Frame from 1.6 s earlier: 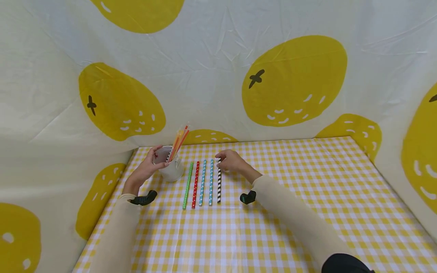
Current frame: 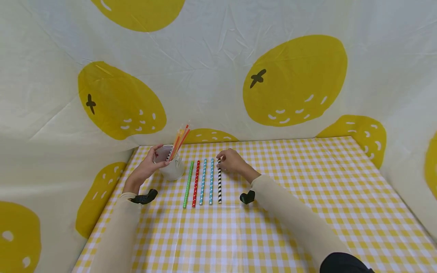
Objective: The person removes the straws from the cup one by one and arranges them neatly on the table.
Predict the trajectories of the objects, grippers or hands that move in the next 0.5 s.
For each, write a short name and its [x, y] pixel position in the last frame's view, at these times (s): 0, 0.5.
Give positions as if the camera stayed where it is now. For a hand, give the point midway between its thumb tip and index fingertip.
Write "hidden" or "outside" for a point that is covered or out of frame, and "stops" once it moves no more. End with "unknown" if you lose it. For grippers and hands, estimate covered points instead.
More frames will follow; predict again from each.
right hand: [221, 163] [213, 158]

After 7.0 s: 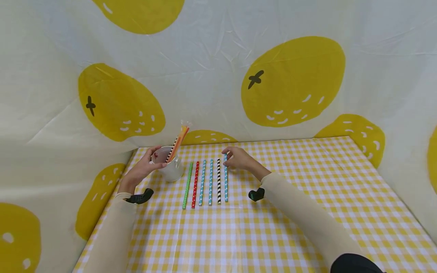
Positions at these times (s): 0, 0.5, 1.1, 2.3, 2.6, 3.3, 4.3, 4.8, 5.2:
black and white striped straw: [171, 153] [171, 153] [171, 153] [171, 153] [171, 153] [171, 153] [169, 156] [170, 156] [180, 145]
right hand: [227, 159] [228, 163] [227, 164] [218, 157] [210, 154] [192, 146] [181, 148] [185, 145] [192, 139]

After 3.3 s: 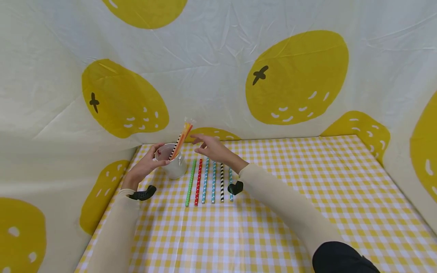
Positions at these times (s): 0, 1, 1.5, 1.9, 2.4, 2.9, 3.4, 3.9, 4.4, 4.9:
black and white striped straw: [173, 151] [173, 153] [174, 153] [184, 142] [192, 134] [202, 128] [225, 142] [235, 161] [238, 175] [237, 178]
right hand: [196, 143] [184, 145] [188, 143] [195, 136] [205, 130] [216, 122] [229, 127] [237, 143] [239, 155] [237, 161]

